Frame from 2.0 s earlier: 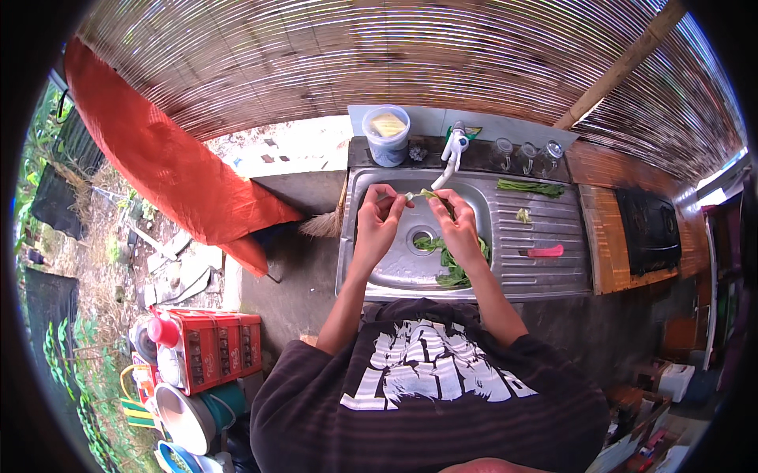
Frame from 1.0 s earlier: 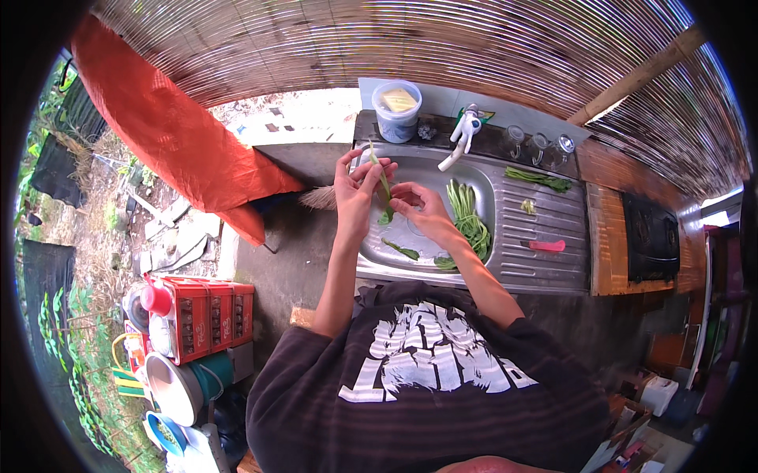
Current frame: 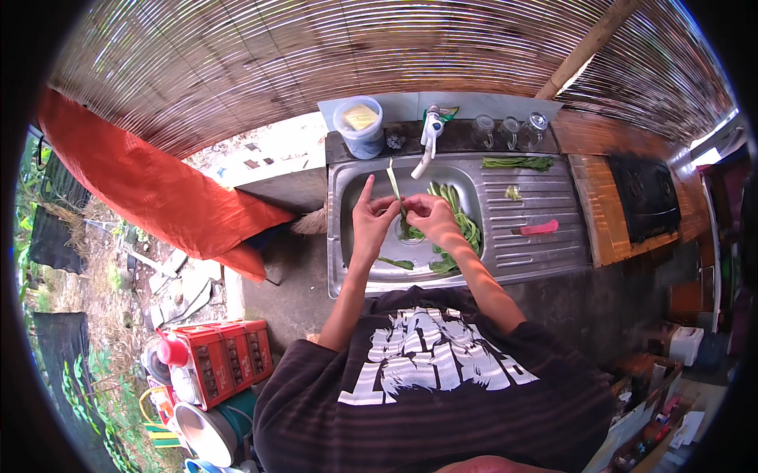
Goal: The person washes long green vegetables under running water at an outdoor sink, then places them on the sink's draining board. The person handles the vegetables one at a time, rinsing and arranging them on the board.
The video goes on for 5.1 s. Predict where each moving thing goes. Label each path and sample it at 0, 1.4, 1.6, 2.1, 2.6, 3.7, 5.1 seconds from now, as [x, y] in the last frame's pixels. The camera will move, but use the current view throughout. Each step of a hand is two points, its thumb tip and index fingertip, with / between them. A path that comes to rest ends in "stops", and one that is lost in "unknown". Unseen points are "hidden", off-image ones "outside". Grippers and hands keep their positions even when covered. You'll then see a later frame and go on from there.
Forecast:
leafy green stalk with pale stem: [400, 206] [414, 211] [415, 217] [416, 217] [414, 215] [414, 187] [413, 193]
white faucet lever: [428, 134] [428, 134] [428, 134] [428, 134] [428, 134] [451, 158] [452, 148]
left hand: [399, 204]/[372, 176] [410, 213]/[414, 209] [407, 212]/[411, 209] [410, 220]/[409, 210] [403, 214]/[406, 210] [414, 190]/[416, 189] [410, 199]/[406, 194]
right hand: [408, 213]/[405, 205] [419, 214]/[419, 205] [421, 212]/[419, 204] [424, 210]/[418, 202] [421, 214]/[418, 203] [447, 167]/[450, 134] [413, 190]/[416, 187]

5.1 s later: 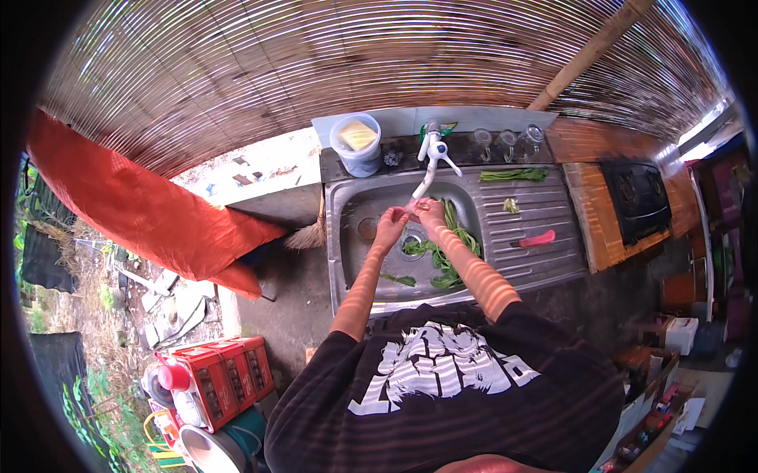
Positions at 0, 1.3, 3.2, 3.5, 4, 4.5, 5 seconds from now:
leafy green stalk with pale stem: [411, 209] [412, 208] [400, 226] [399, 225] [392, 234] [399, 221] [406, 218]
left hand: [408, 216]/[403, 210] [386, 236]/[386, 235] [394, 238]/[389, 236] [383, 233]/[382, 230] [379, 245]/[377, 239] [396, 224]/[390, 218] [405, 221]/[405, 224]
right hand: [410, 206]/[413, 203] [422, 198]/[421, 199] [431, 193]/[429, 194] [427, 194]/[427, 193] [417, 201]/[417, 199] [409, 211]/[407, 209] [411, 209]/[410, 210]

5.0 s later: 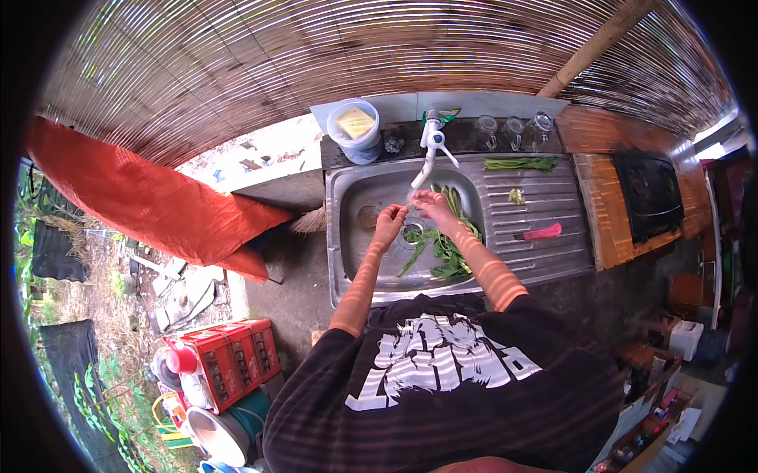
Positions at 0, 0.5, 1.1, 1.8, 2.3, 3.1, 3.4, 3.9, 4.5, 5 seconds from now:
leafy green stalk with pale stem: [407, 206] [413, 206] [407, 203] [405, 203] [426, 183] [399, 211] [401, 208] [403, 202] [418, 201] [437, 185]
left hand: [406, 209]/[407, 211] [383, 237]/[382, 238] [401, 211]/[398, 210] [403, 206]/[402, 203] [390, 223]/[388, 217] [403, 213]/[398, 202] [390, 220]/[390, 220] [405, 202]/[401, 195] [398, 213]/[392, 202] [387, 229]/[384, 229]
right hand: [413, 197]/[412, 198] [433, 180]/[434, 182] [413, 194]/[415, 192] [407, 198]/[409, 198] [420, 190]/[422, 187] [406, 199]/[407, 198] [423, 188]/[423, 186] [405, 194]/[406, 194] [413, 194]/[414, 196] [455, 170]/[454, 172]

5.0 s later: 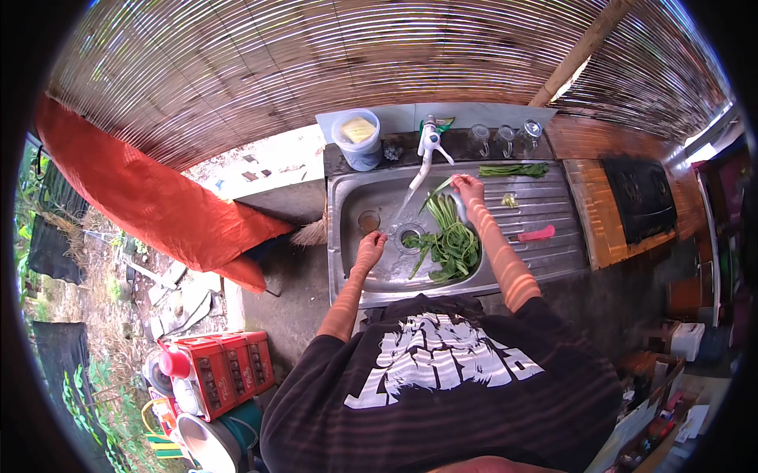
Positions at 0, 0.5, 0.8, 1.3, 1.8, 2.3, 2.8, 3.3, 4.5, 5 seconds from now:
leafy green stalk with pale stem: [435, 193] [404, 206] [368, 232] [365, 228] [450, 230] [481, 212] [482, 217] [480, 217] [505, 210] [508, 179]
pink utility knife: [534, 234] [534, 234] [534, 234] [534, 234] [527, 236] [524, 236] [517, 220] [516, 221] [532, 241] [532, 241]
left hand: [386, 236]/[383, 236] [403, 211]/[400, 207] [370, 233]/[370, 234] [366, 234]/[373, 234] [456, 232]/[453, 233] [485, 216]/[480, 218] [484, 220]/[480, 221] [484, 220]/[479, 220] [477, 207]/[471, 209] [477, 182]/[467, 179]
right hand: [451, 178]/[451, 180] [410, 197]/[410, 198] [452, 172]/[456, 159] [428, 183]/[428, 170] [525, 244]/[525, 230] [523, 241]/[521, 237] [516, 230]/[510, 220] [513, 229]/[507, 222] [527, 213]/[525, 215] [530, 183]/[536, 172]

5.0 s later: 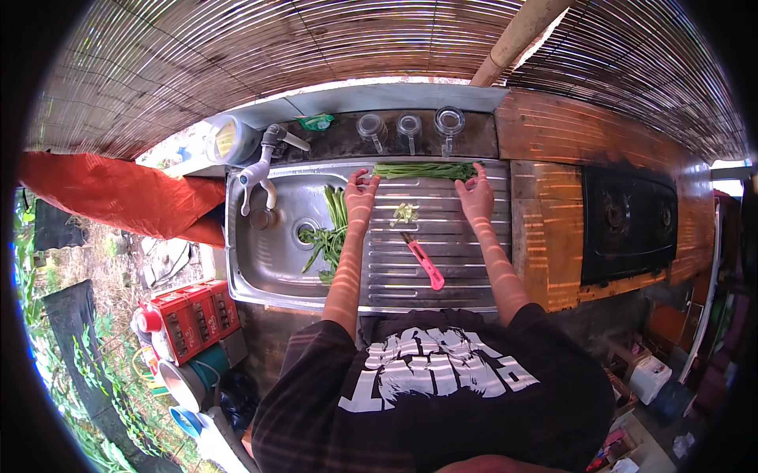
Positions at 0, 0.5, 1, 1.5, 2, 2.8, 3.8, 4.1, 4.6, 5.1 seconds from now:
slender leafy green stalk: [314, 255] [314, 255] [318, 247] [315, 248] [248, 244] [240, 245] [233, 253] [260, 263] [272, 261] [253, 249]
small green shoot: hidden hidden hidden hidden [235, 242] hidden [223, 235] [222, 224] [273, 265] [273, 265]
left hand: [377, 178]/[369, 172] [347, 246]/[345, 240] [319, 255]/[312, 250] [317, 251]/[314, 246] [236, 245]/[239, 236] [236, 249]/[243, 237] [228, 241]/[238, 238] [224, 233]/[233, 228] [266, 259]/[264, 243] [249, 262]/[254, 252]
right hand: [457, 182]/[471, 167] [399, 219]/[400, 214] [399, 236]/[398, 226] [345, 256]/[345, 242] [265, 249]/[260, 237] [248, 254]/[247, 248] [235, 260]/[232, 257] [263, 257]/[261, 252] [278, 251]/[286, 245] [259, 241]/[270, 233]

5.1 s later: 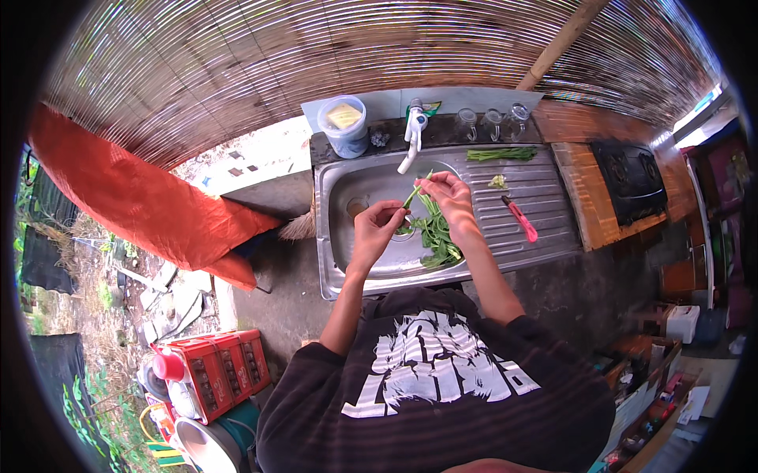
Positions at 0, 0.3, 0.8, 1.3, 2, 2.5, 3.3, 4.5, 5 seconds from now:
slender leafy green stalk: [413, 194] [412, 191] [418, 186] [409, 179] [409, 194] [387, 198] [394, 200] [396, 198] [388, 200]
left hand: [404, 211]/[404, 205] [406, 204]/[408, 198] [411, 201]/[411, 194] [404, 195]/[405, 190] [402, 205]/[403, 198] [385, 201]/[387, 199] [399, 195]/[400, 198] [398, 195]/[399, 195] [390, 195]/[391, 196]
right hand: [421, 185]/[428, 180] [417, 194]/[423, 176] [418, 191]/[426, 181] [414, 186]/[414, 178] [413, 200]/[418, 186] [423, 155]/[441, 123] [399, 191]/[398, 191] [400, 190]/[400, 194] [392, 188]/[393, 190]

